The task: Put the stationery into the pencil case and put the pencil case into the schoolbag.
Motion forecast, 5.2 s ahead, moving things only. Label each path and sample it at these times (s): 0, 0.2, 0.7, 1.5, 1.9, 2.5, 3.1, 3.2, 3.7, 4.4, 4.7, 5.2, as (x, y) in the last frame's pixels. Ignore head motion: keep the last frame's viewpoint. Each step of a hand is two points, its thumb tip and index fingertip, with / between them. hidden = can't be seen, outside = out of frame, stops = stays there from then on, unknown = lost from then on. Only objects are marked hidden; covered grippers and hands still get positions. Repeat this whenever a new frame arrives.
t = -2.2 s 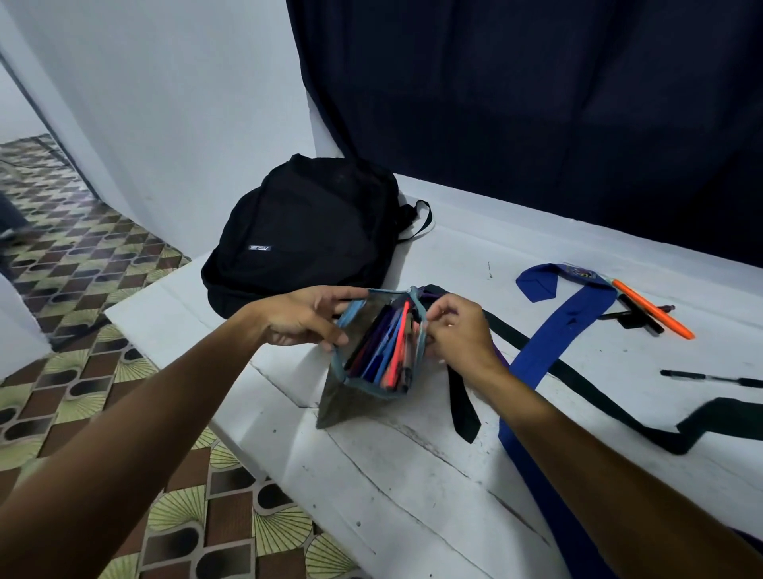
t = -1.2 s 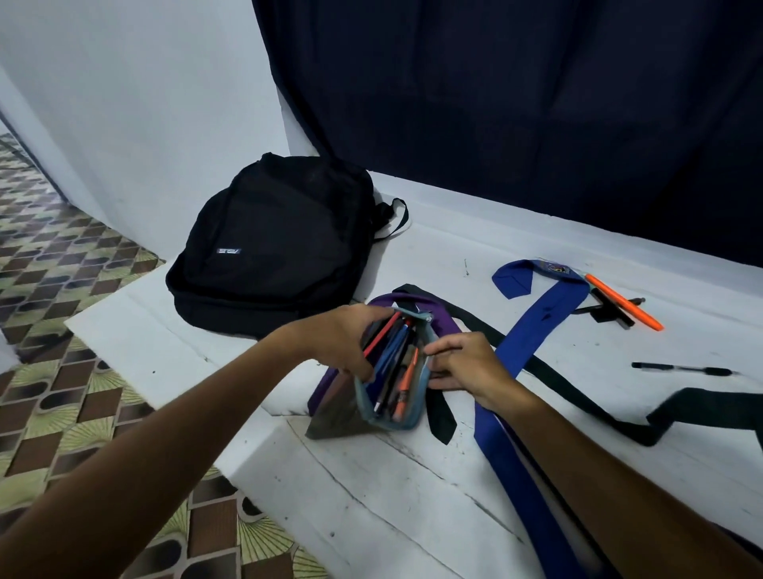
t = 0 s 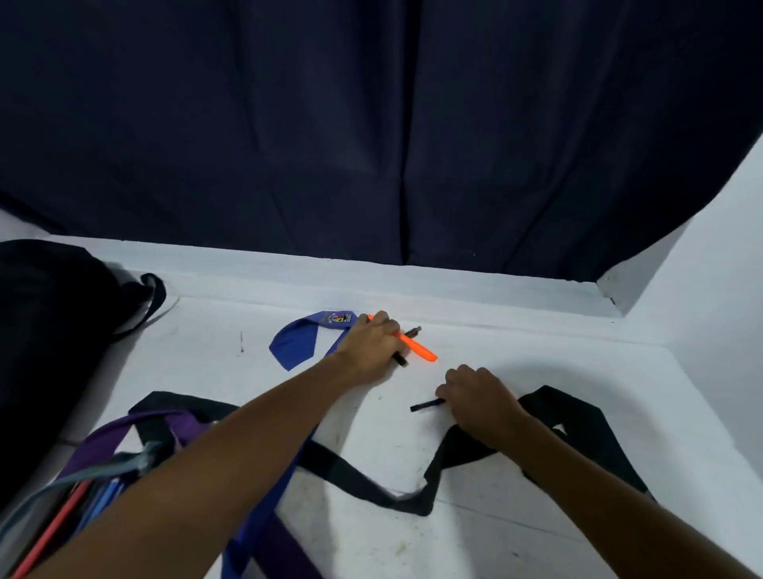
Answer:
clear pencil case with blue zipper: (66, 513) (66, 513) (66, 513) (66, 513) (66, 513) (66, 513) (66, 513) (66, 513) (66, 513) outside outside outside
blue necktie: (265, 507) (265, 507) (265, 507) (280, 456) (248, 481) stops
orange highlighter: (411, 344) (408, 340) (427, 318) (383, 351) (394, 334) (366, 372) (317, 422) (321, 415) (309, 402) outside (46, 577) outside
black ballpoint pen: (435, 404) (435, 354) (437, 317) (383, 343) (384, 335) (354, 378) (327, 391) (323, 396) (328, 380) hidden hidden hidden
bunch of black markers, one with a green cap: (399, 349) (392, 341) (386, 350) (308, 338) (343, 352) (330, 375) (304, 421) (306, 409) (300, 392) outside outside outside
left hand: (401, 354)/(406, 353) (399, 328)/(400, 318) (398, 360)/(383, 352) (307, 316)/(319, 308) (350, 326)/(367, 322) (333, 350)/(348, 340) (335, 409)/(322, 336) (322, 384)/(310, 344) (237, 372)/(286, 383) outside/(64, 500) outside/(44, 486) outside/(5, 485)
right hand: (474, 434)/(458, 417) (453, 361)/(446, 358) (441, 330)/(442, 330) (396, 346)/(396, 342) (369, 323)/(362, 327) (337, 350)/(324, 352) (300, 362)/(286, 371) (312, 353)/(301, 363) (286, 347)/(288, 357) outside (33, 559)/outside outside

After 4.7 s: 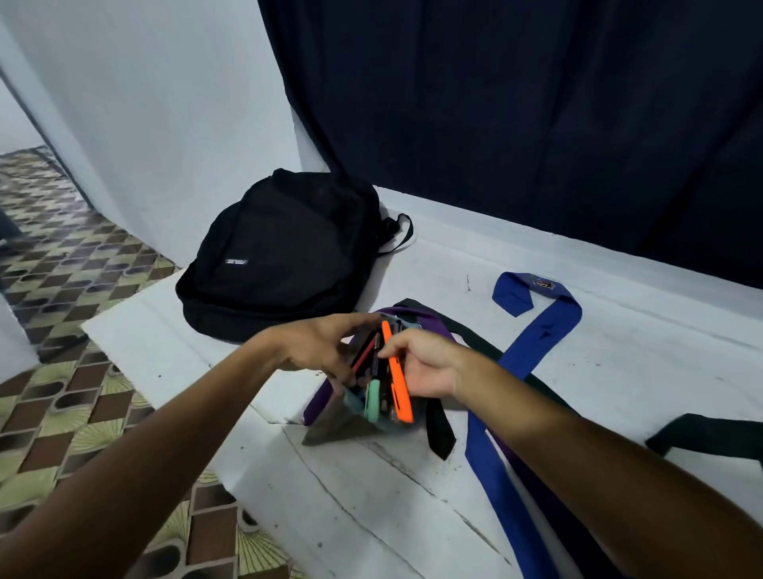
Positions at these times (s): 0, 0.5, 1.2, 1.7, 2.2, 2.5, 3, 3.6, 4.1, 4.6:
clear pencil case with blue zipper: (358, 394) (363, 385) (357, 383) (356, 382) (356, 382) (353, 383) (348, 384) (348, 380) (353, 382) (351, 369)
orange highlighter: (396, 372) (366, 351) (350, 355) (348, 354) (346, 356) (342, 343) (338, 346) (340, 342) (340, 342) hidden
bunch of black markers, one with a green cap: (376, 376) (348, 362) (345, 370) (342, 368) (336, 369) (330, 363) (328, 366) (328, 350) (306, 346) (306, 346)
left hand: (347, 388)/(387, 324) (334, 373)/(368, 316) (331, 379)/(367, 319) (330, 378)/(363, 317) (331, 379)/(365, 316) (326, 380)/(364, 316) (323, 383)/(362, 319) (320, 380)/(359, 318) (314, 367)/(342, 375) (285, 411)/(278, 381)
right hand: (385, 361)/(361, 351) (368, 337)/(360, 335) (362, 337)/(373, 340) (370, 340)/(375, 352) (354, 335)/(366, 358) (339, 363)/(346, 367) (334, 380)/(352, 350) (370, 368)/(356, 360) (388, 340)/(369, 329) (418, 341)/(393, 332)

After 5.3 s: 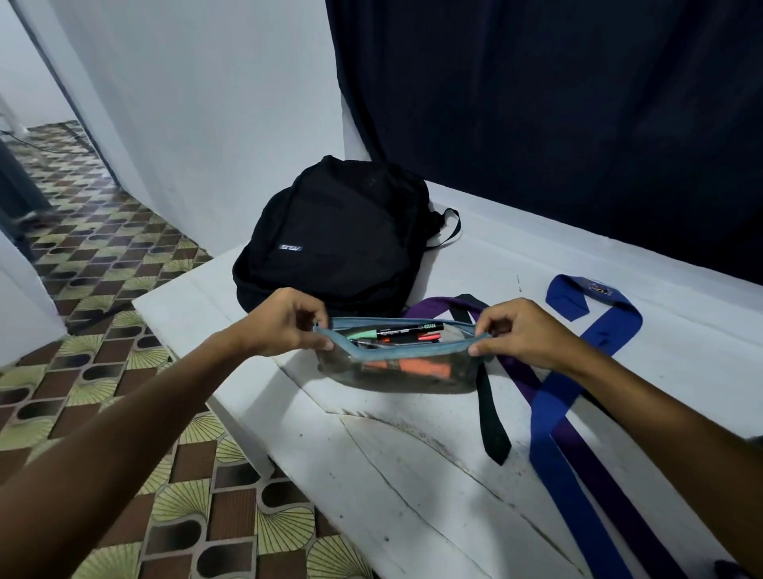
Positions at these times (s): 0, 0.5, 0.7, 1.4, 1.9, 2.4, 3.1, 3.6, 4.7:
clear pencil case with blue zipper: (398, 356) (386, 371) (388, 375) (417, 381) (416, 384) (413, 384) (429, 379) (422, 376) (434, 413)
left hand: (332, 349)/(327, 336) (322, 350)/(317, 348) (317, 349)/(315, 345) (472, 352)/(483, 343) (471, 362)/(481, 353) (446, 387)/(447, 354) (399, 406)/(416, 365) (370, 397)/(391, 369) (377, 385)/(373, 371)
right hand: (470, 354)/(476, 346) (452, 356)/(449, 344) (455, 363)/(459, 341) (482, 361)/(485, 351) (481, 367)/(487, 357) (490, 360)/(492, 351) (506, 351)/(508, 344) (501, 345)/(503, 338) (486, 392)/(483, 382)

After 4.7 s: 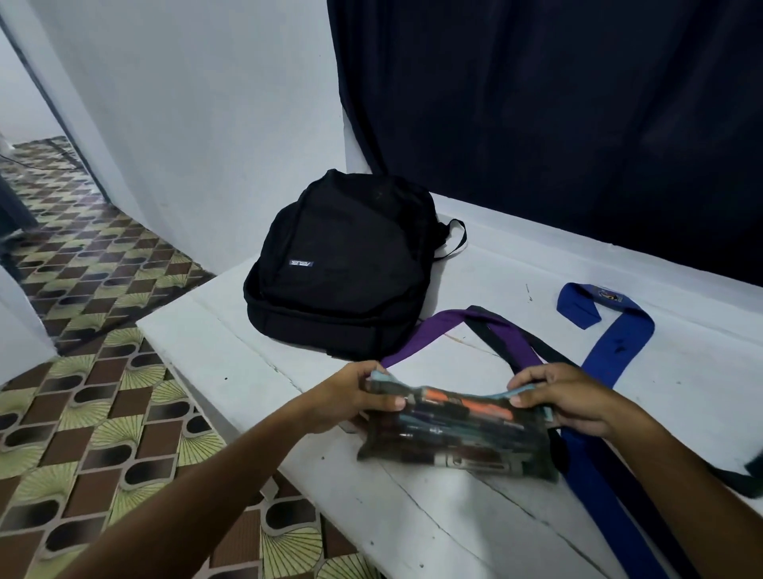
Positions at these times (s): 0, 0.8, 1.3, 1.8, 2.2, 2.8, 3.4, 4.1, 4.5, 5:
clear pencil case with blue zipper: (457, 427) (455, 446) (455, 446) (455, 446) (455, 446) (455, 446) (415, 411) (329, 288) (377, 271) (365, 259)
black backpack: (346, 263) (341, 262) (343, 261) (379, 251) (387, 248) (376, 226) (376, 226) (376, 226) (420, 255) (417, 251)
left hand: (402, 402)/(395, 387) (290, 260)/(271, 238) (301, 250)/(293, 223) (364, 296)/(368, 261) (338, 287)/(364, 231) (421, 371)/(457, 348) (372, 384)/(437, 378) (307, 228)/(381, 213) (378, 231)/(393, 222) (383, 167)/(382, 172)
right hand: (510, 405)/(506, 394) (391, 281)/(410, 287) (386, 301)/(418, 277) (388, 286)/(408, 246) (417, 330)/(416, 258) (454, 359)/(465, 335) (429, 444)/(430, 367) (338, 302)/(329, 246) (378, 295)/(382, 245) (365, 271)/(377, 235)

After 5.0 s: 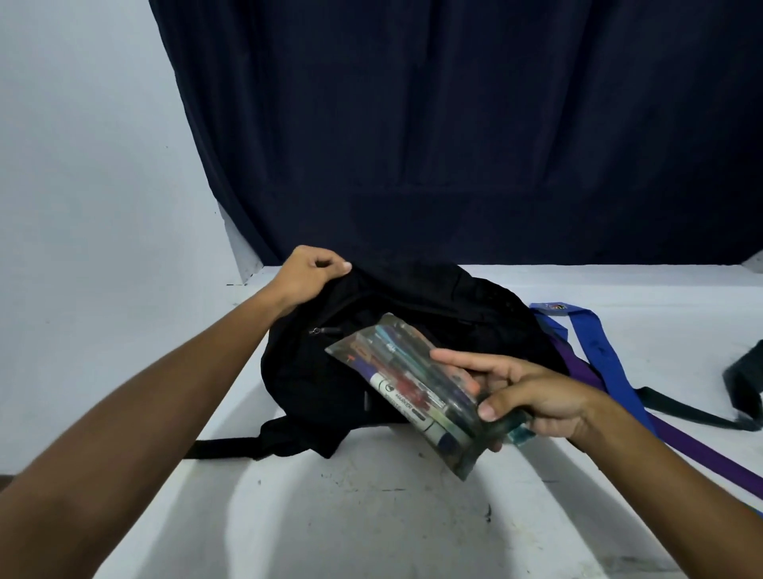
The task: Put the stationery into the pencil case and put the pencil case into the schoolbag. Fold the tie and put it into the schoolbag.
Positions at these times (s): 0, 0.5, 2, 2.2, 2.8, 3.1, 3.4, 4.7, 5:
clear pencil case with blue zipper: (420, 392) (435, 341) (343, 303) (337, 302) (345, 325) stops
blue necktie: (620, 388) (620, 388) (620, 388) (620, 388) (620, 388) (620, 388) (709, 510) outside outside
left hand: (349, 265)/(351, 272) (371, 322)/(361, 298) (312, 273)/(338, 237) (309, 271)/(332, 232) (341, 295)/(363, 260) (541, 336)/(544, 324) (708, 511)/(713, 465) (685, 267)/(656, 289) outside
right hand: (482, 420)/(429, 357) (466, 371)/(444, 311) (333, 308)/(352, 281) (331, 315)/(337, 272) (414, 346)/(379, 331) (638, 401)/(616, 391) (734, 540)/(713, 497) outside outside

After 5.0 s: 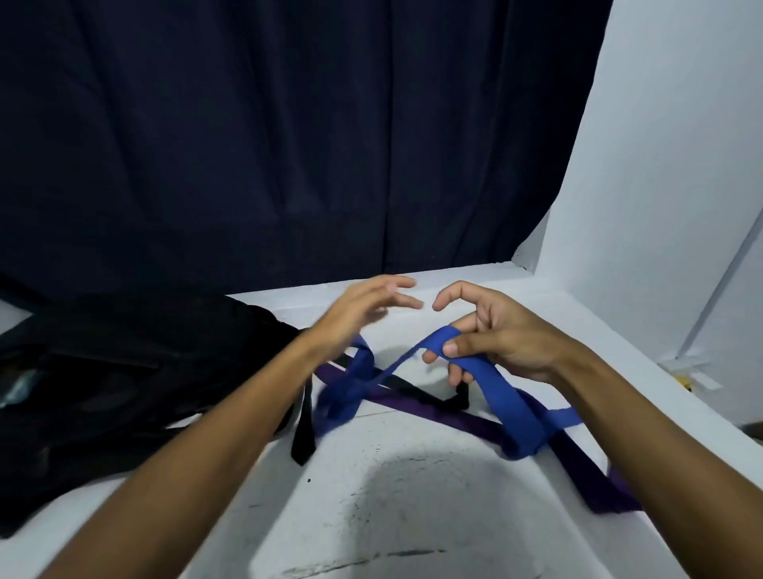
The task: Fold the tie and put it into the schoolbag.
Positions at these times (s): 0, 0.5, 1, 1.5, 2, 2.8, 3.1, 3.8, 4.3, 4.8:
blue necktie: (435, 340) (418, 322) (428, 341) (441, 365) (456, 371) (435, 363) (437, 362) (430, 367) (437, 367) (442, 344)
left hand: (398, 286)/(417, 290) (320, 252)/(318, 275) (361, 262)/(374, 289) (359, 268)/(374, 277) (429, 294)/(466, 309) (448, 323)/(461, 312) (448, 323)/(456, 326) (450, 330)/(449, 327) (452, 331)/(452, 332) (415, 335)/(454, 368)
right hand: (442, 350)/(438, 315) (482, 351)/(486, 317) (471, 365)/(485, 332) (468, 322)/(490, 297) (475, 289)/(485, 260) (448, 295)/(475, 262) (458, 281)/(482, 255) (458, 295)/(448, 273) (467, 281)/(487, 272) (458, 273)/(450, 248)

